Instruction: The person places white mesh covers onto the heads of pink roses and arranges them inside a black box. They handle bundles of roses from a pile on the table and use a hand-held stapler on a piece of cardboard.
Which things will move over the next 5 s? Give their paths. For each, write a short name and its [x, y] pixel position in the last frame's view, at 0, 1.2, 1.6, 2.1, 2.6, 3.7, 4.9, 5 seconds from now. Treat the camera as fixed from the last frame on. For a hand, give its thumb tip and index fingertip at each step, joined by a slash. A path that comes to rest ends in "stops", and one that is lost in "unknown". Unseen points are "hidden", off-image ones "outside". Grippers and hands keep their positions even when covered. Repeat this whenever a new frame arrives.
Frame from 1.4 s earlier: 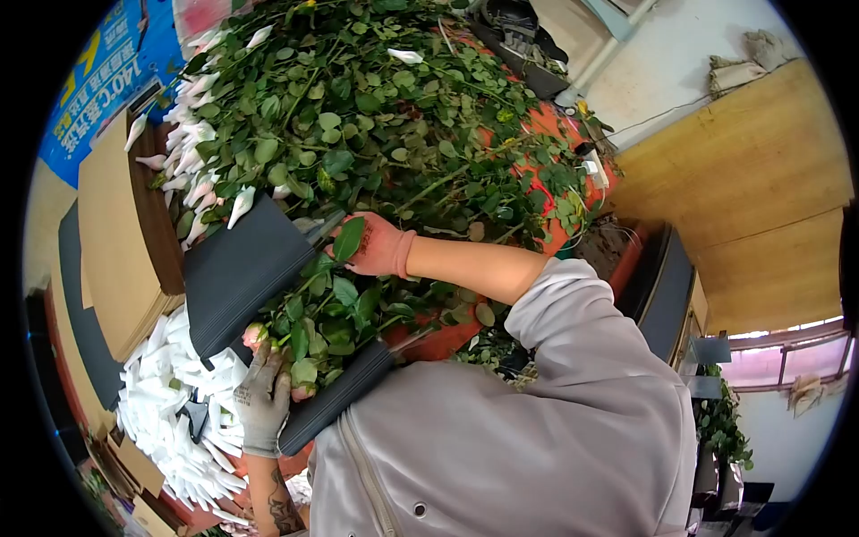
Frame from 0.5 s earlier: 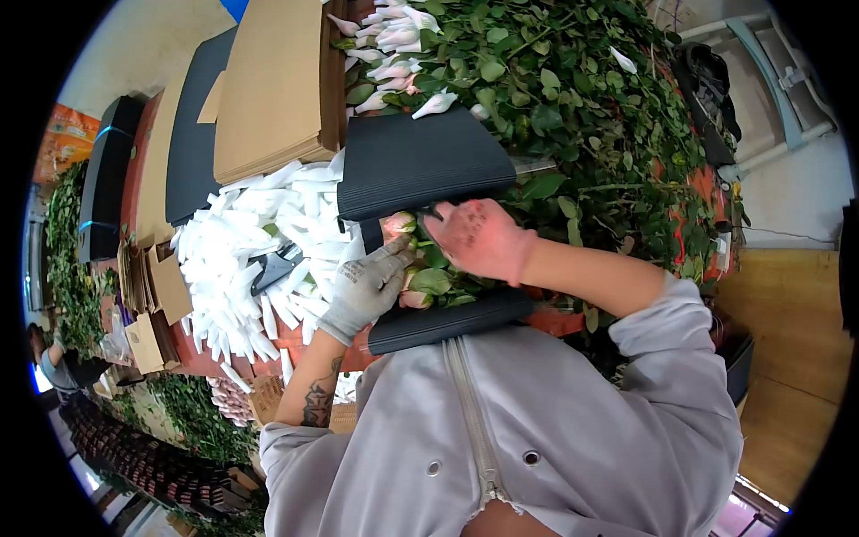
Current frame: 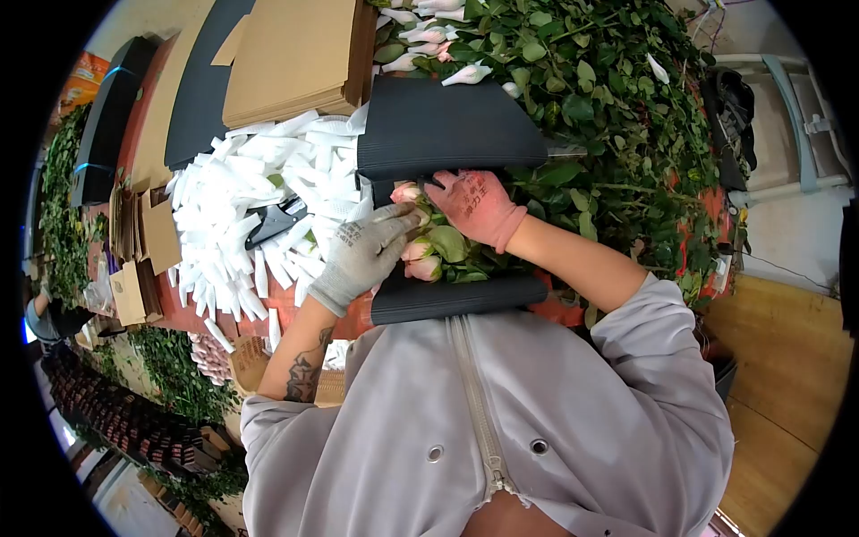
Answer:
bunch of bare pink roses: [459, 244] [460, 222] [460, 223] [459, 228] [460, 229] [468, 235] stops
left hand: [399, 238]/[417, 219] [422, 240]/[423, 213] [412, 237]/[423, 221] [414, 283]/[417, 275] [412, 276]/[421, 259] [422, 235]/[426, 209] stops
right hand: [443, 199]/[435, 190] [454, 271]/[452, 252] [456, 267]/[453, 261] [450, 251]/[454, 236] [453, 226]/[451, 215] [489, 137]/[480, 96] unknown

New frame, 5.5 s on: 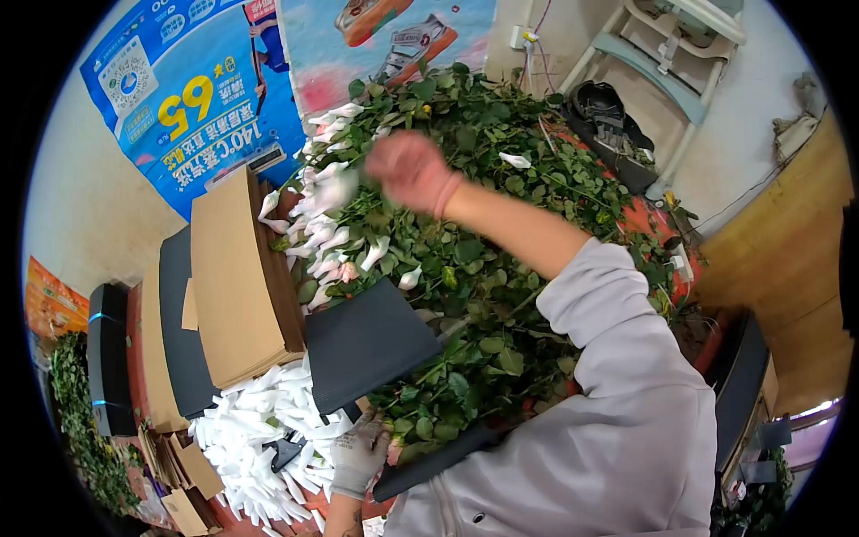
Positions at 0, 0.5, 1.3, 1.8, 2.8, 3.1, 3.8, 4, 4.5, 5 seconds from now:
bunch of bare pink roses: [421, 412] [421, 412] [421, 412] [421, 412] [421, 412] [417, 423] [410, 421] stops
single long-stemmed pink rose: [360, 180] [702, 24] [400, 381] [506, 290] [415, 401] [412, 404] [400, 417] [394, 418] stops
white mesh bud cover: [329, 192] [746, 29] [376, 398] [452, 319] [390, 418] [386, 421] [378, 431] [375, 430] [368, 432] hidden
left hand: [387, 433]/[382, 414] [386, 435]/[384, 417] [389, 444]/[381, 416] [382, 443]/[379, 432] [366, 445]/[365, 436] [384, 462]/[388, 446] [393, 466]/[392, 463] [394, 467]/[393, 464] [369, 437]/[367, 429] [317, 453]/[314, 444]
right hand: [389, 168]/[391, 167] [691, 20]/[692, 17] [400, 362]/[402, 356] [534, 314]/[514, 308] [422, 412]/[410, 401] [415, 419]/[400, 404] [408, 424]/[405, 413] [401, 425]/[398, 411] [405, 416]/[402, 411] [403, 421]/[396, 414]

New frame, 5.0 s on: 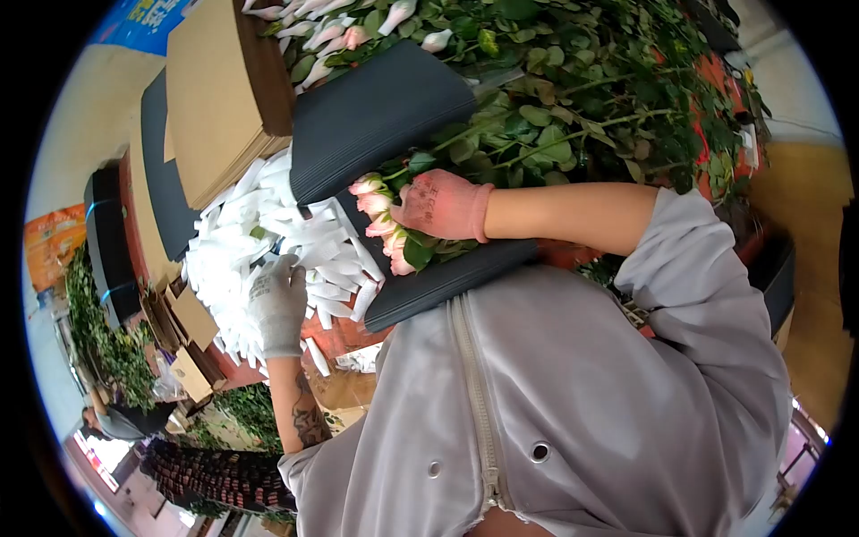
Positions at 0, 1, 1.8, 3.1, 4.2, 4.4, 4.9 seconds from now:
bunch of bare pink roses: [416, 217] [407, 212] [405, 206] [405, 223] [409, 216] [404, 220] [386, 235]
single long-stemmed pink rose: [396, 219] [403, 211] [402, 212] [397, 217] [390, 224] [384, 227] [361, 246]
black corrugated wrapping sheet: [376, 126] [376, 126] [376, 126] [376, 126] [376, 126] [376, 126] [344, 104]
left hand: [301, 266]/[298, 255] [381, 229]/[379, 205] [387, 238]/[376, 199] [384, 278]/[403, 259] [371, 246]/[374, 213] [361, 243]/[367, 213] [276, 235]/[209, 212]
right hand: [413, 215]/[405, 207] [428, 224]/[415, 209] [426, 254]/[431, 233] [415, 217]/[412, 204] [400, 188]/[392, 174] [392, 191]/[382, 172] outside

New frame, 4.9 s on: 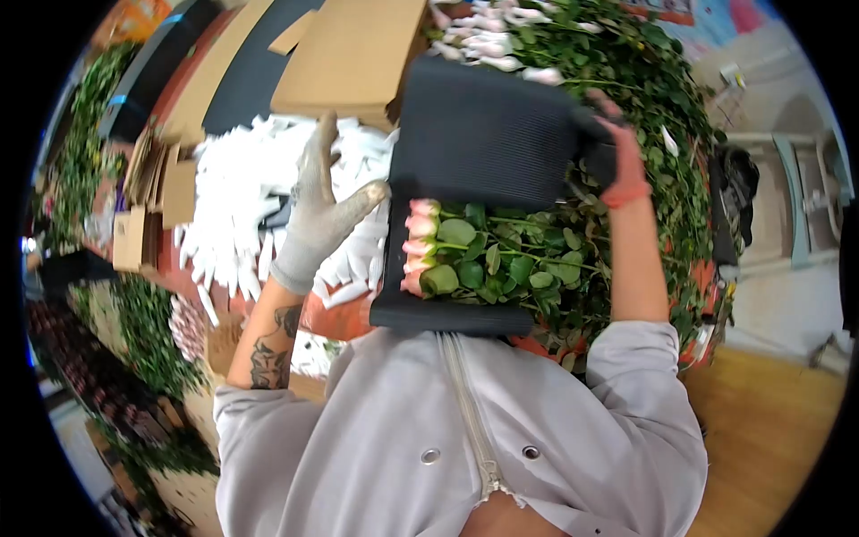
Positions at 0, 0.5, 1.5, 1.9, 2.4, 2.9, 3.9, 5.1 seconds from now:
black corrugated wrapping sheet: [483, 145] [454, 294] [466, 263] [465, 272] [462, 277] [455, 254] stops
small brown cardboard piece: hidden hidden [367, 179] [447, 261] [480, 262] [443, 252] hidden [446, 248]
left hand: [384, 189]/[333, 121] [387, 321]/[403, 288] [309, 235]/[327, 219] [414, 288]/[430, 271] [460, 332]/[447, 305] [439, 320]/[433, 301] [484, 323]/[482, 284] [454, 297]/[452, 275]
right hand: [585, 116]/[581, 96] [465, 276]/[433, 236] [434, 298]/[421, 254] [478, 278]/[474, 231] [499, 263]/[486, 264] [461, 252]/[476, 244] [443, 243]/[446, 234] [546, 73]/[546, 52]

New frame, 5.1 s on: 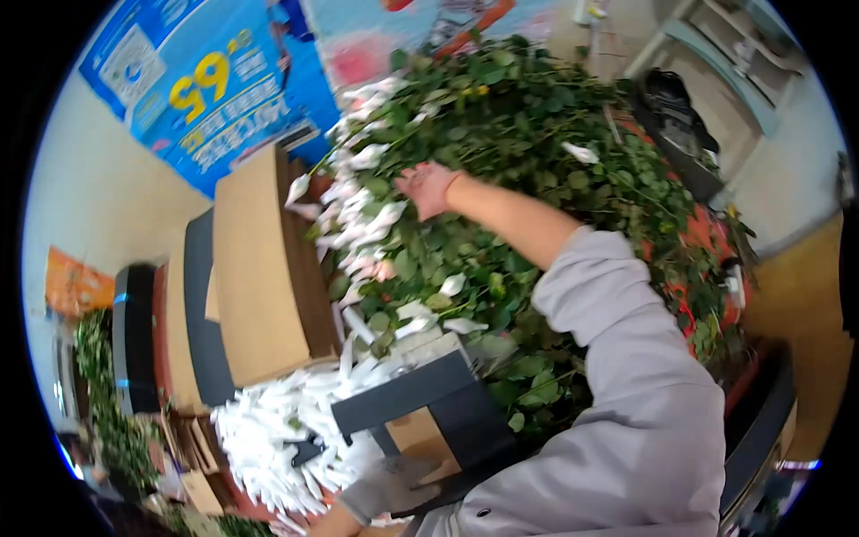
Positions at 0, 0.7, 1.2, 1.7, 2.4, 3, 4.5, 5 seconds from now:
bunch of mesh-covered roses: [409, 191] [455, 26] [400, 107] outside hidden [447, 451] [457, 442] [450, 435]
left hand: [438, 490]/[435, 464] [437, 487]/[433, 447] [346, 152]/[362, 132] [321, 183]/[336, 173] [427, 477]/[422, 436] [450, 523]/[434, 494] [416, 483]/[399, 452] [396, 475]/[376, 448]
right hand: [414, 209]/[402, 183] [475, 63]/[470, 23] [433, 118]/[408, 77] [556, 9]/outside unknown

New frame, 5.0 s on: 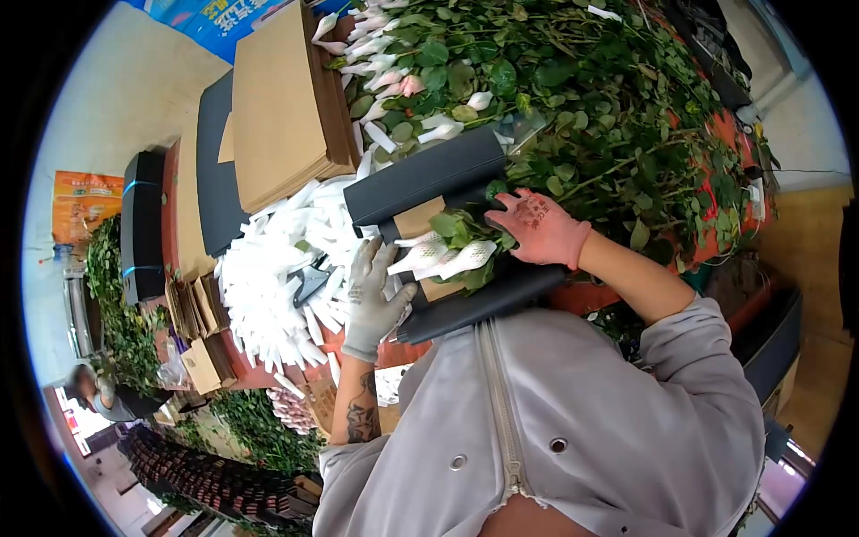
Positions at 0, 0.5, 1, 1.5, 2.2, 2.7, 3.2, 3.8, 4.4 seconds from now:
left hand: [410, 286]/[391, 248] [419, 298]/[407, 266] [429, 295]/[394, 236] [427, 299]/[395, 233] [420, 280]/[414, 247] [422, 261]/[411, 237] [431, 281]/[424, 249] [456, 251]/[437, 221] [434, 261]/[431, 239]
right hand: [510, 250]/[490, 213] [507, 250]/[488, 225] [496, 234]/[499, 223] [510, 243]/[488, 195] [504, 268]/[479, 236] [482, 283]/[464, 259] [509, 193]/[483, 168] [492, 197]/[465, 181] [488, 262]/[479, 242]

